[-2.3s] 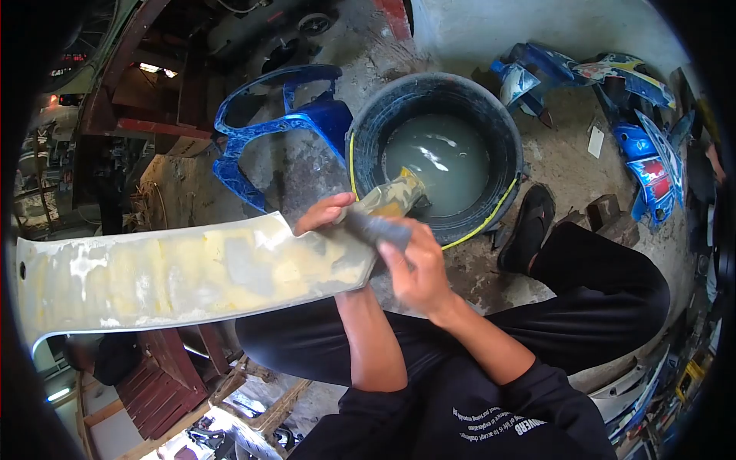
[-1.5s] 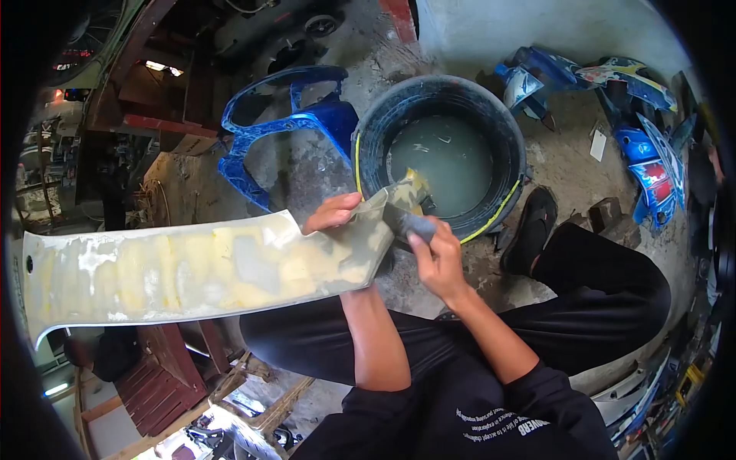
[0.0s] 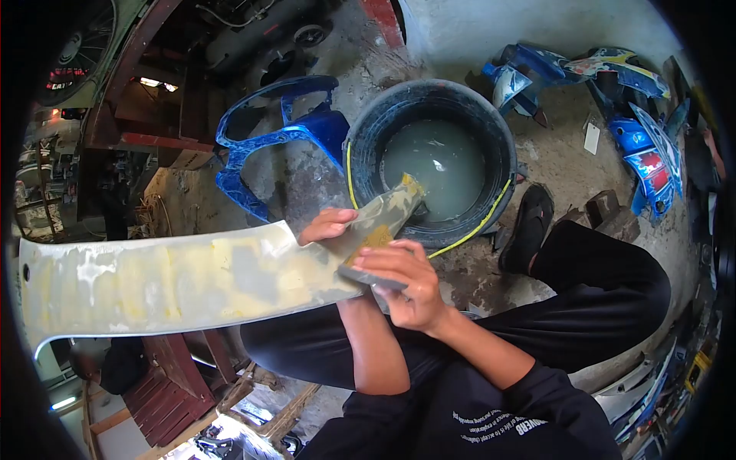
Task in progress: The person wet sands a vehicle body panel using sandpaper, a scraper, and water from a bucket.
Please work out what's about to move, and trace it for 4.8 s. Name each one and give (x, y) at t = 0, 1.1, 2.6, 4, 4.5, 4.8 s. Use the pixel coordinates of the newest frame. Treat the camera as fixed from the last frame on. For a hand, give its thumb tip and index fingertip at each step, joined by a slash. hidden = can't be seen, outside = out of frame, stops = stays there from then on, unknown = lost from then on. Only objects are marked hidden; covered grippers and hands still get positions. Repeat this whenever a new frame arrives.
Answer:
long grey and yellow body panel: (219, 278) (220, 282) (229, 262) (224, 285) (221, 275) (219, 275)
grey sandpaper with yellow backing: (370, 264) (377, 260) (421, 215) (413, 228) (393, 247) (408, 229)
left hand: (343, 254)/(335, 225) (333, 256)/(336, 230) (376, 230)/(359, 207) (348, 233)/(347, 238) (335, 226)/(340, 233) (326, 227)/(335, 236)
right hand: (381, 275)/(370, 260) (385, 267)/(372, 253) (421, 228)/(417, 217) (417, 241)/(410, 228) (397, 258)/(387, 245) (411, 242)/(405, 230)

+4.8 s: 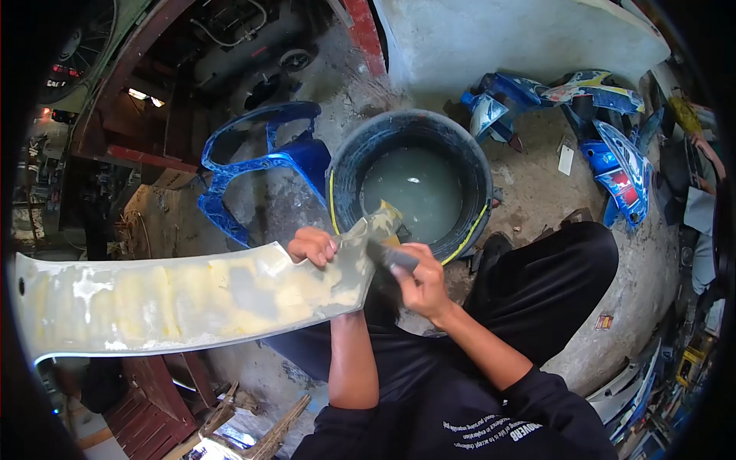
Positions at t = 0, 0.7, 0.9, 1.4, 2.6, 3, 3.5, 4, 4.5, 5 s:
long grey and yellow body panel: (213, 299) (213, 301) (214, 296) (221, 343) (216, 319) (220, 315) (213, 314) (218, 307) (217, 310) (214, 311)
grey sandpaper with yellow backing: (391, 255) (388, 257) (386, 258) (379, 276) (394, 264) (370, 289) (384, 253) (393, 230) (381, 218) (378, 206)
left hand: (317, 254)/(324, 263) (321, 254)/(326, 263) (321, 255)/(324, 265) (314, 300)/(323, 301) (315, 273)/(324, 279) (322, 274)/(329, 277) (315, 270)/(320, 276) (310, 271)/(320, 273) (311, 267)/(330, 269) (295, 273)/(316, 275)
right hand: (394, 268)/(388, 257) (390, 268)/(384, 258) (389, 268)/(384, 257) (384, 285)/(375, 274) (394, 275)/(386, 264) (379, 296)/(367, 288) (391, 264)/(383, 255) (398, 245)/(397, 240) (380, 231)/(377, 225) (374, 218)/(384, 237)

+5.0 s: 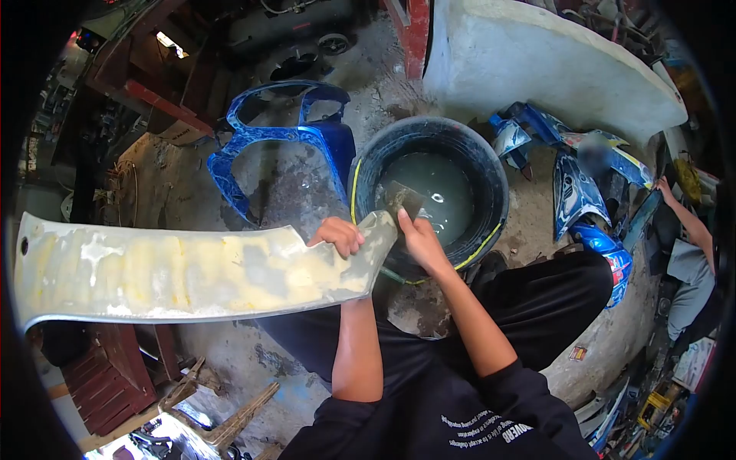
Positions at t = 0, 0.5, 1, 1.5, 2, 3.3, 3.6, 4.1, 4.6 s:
long grey and yellow body panel: (228, 274) (230, 281) (240, 272) (220, 284) (214, 290) (228, 266) (229, 252) (219, 253) (219, 229)
grey sandpaper with yellow backing: (403, 201) (398, 204) (412, 201) (426, 217) (431, 212) (429, 198) (405, 206) (399, 210) (405, 211)
left hand: (334, 247)/(349, 253) (340, 257)/(354, 263) (355, 253)/(364, 268) (313, 267)/(339, 277) (302, 272)/(327, 282) (321, 240)/(340, 252) (323, 236)/(344, 241) (329, 238)/(350, 243) (337, 225)/(357, 240)
right hand: (399, 211)/(401, 232) (398, 216)/(397, 247) (408, 211)/(403, 227) (417, 231)/(418, 258) (424, 227)/(420, 233) (428, 180)/(426, 188) (403, 222)/(398, 225) (405, 224)/(398, 234) (403, 226)/(404, 243)

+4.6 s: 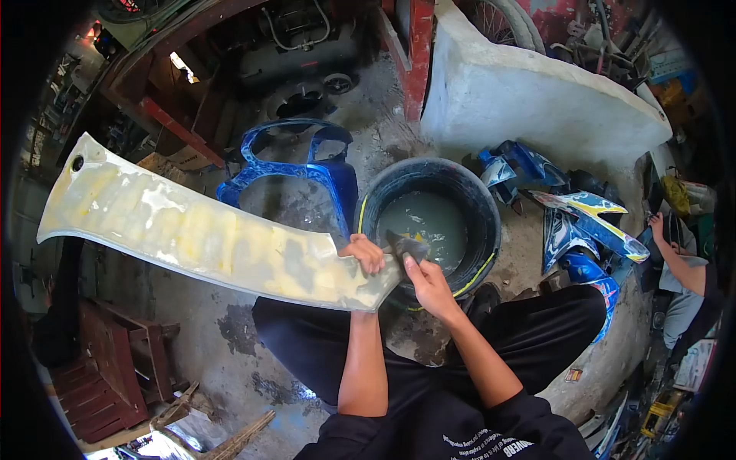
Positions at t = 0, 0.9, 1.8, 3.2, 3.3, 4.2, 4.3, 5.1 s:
long grey and yellow body panel: (244, 253) (251, 271) (252, 272) (258, 276) (262, 276) (274, 280) stops
left hand: (353, 255)/(368, 269) (343, 263)/(360, 274) (344, 264)/(359, 276) (347, 263)/(360, 274) (350, 265)/(363, 276) (354, 268)/(365, 276) (355, 269)/(366, 276) (350, 272)/(365, 279)
right hand: (406, 258)/(407, 274) (411, 246)/(416, 268) (410, 249)/(416, 268) (414, 244)/(414, 254) (415, 250)/(416, 260) (414, 253)/(413, 254) (418, 263)/(413, 265) (416, 254)/(415, 259)

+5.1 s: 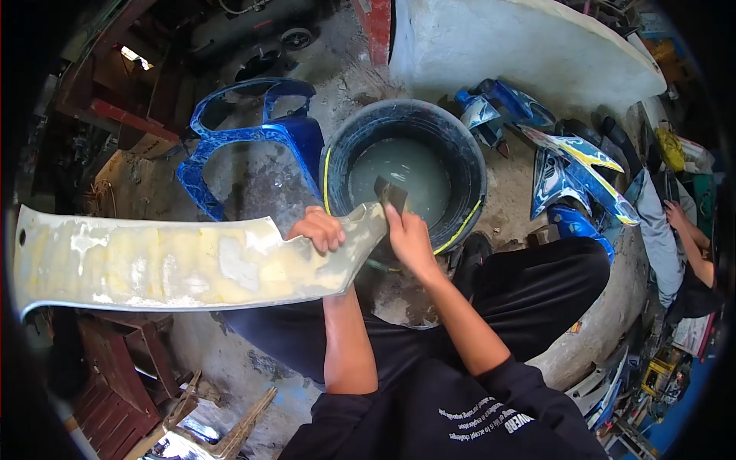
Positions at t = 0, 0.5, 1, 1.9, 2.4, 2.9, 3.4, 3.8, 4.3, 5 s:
long grey and yellow body panel: (216, 264) (208, 290) (211, 288) (244, 313) (243, 317) (246, 318) (254, 305) (245, 304) (247, 310) (224, 306)
grey sandpaper with yellow backing: (391, 194) (387, 197) (387, 209) (416, 190) (407, 185) (407, 194) (403, 192) (406, 193) (410, 188) (398, 213)
left hand: (303, 242)/(325, 247) (309, 255)/(317, 266) (295, 256)/(306, 269) (280, 281)/(294, 282) (271, 295)/(288, 287) (279, 273)/(287, 289) (303, 269)/(321, 282) (290, 266)/(310, 280) (291, 274)/(309, 286) (283, 286)/(280, 269)
right hand: (389, 208)/(390, 214) (386, 209)/(387, 216) (385, 230)/(384, 220) (414, 202)/(413, 195) (411, 199)/(410, 192) (414, 202)/(412, 195) (407, 200)/(404, 208) (409, 200)/(410, 211) (411, 201)/(409, 202) (394, 230)/(398, 197)

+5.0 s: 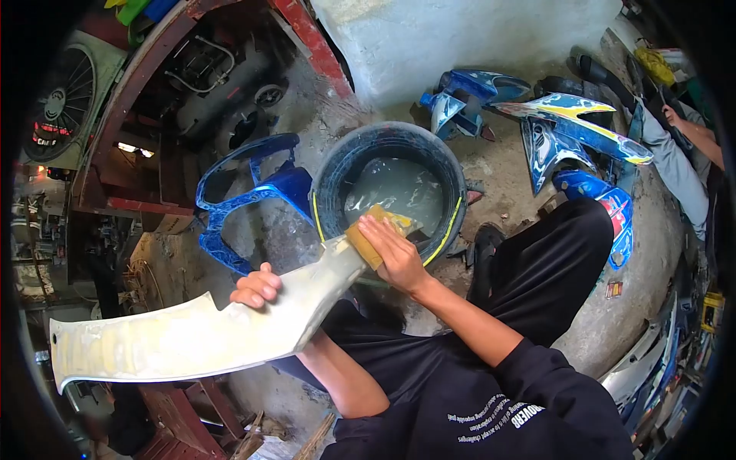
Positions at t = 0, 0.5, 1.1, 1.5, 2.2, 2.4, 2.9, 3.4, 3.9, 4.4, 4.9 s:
long grey and yellow body panel: (224, 336) (198, 359) (174, 327) (183, 335) (181, 341) (181, 339) (185, 336) (188, 328) (185, 324) (174, 321) (178, 318)
grey sandpaper with yellow backing: (370, 236) (344, 263) (381, 245) (354, 243) (373, 253) (333, 257) (355, 279) (366, 287) (337, 295) (301, 303) (328, 293)
left hand: (260, 317)/(262, 306) (284, 286)/(288, 261) (216, 270)/(234, 280) (209, 296)/(225, 302) (203, 304)/(221, 309) (209, 296)/(224, 306) (210, 298)/(229, 302) (213, 297)/(235, 290) (224, 305)/(242, 280) (220, 307)/(235, 276) (223, 305)/(241, 273)
right hand: (374, 251)/(363, 223) (351, 277)/(335, 245) (401, 262)/(371, 239) (379, 268)/(342, 247) (394, 277)/(362, 262) (354, 270)/(324, 257) (376, 285)/(346, 281) (381, 291)/(356, 286) (357, 297)/(322, 299) (324, 309)/(290, 308) (346, 298)/(312, 297)

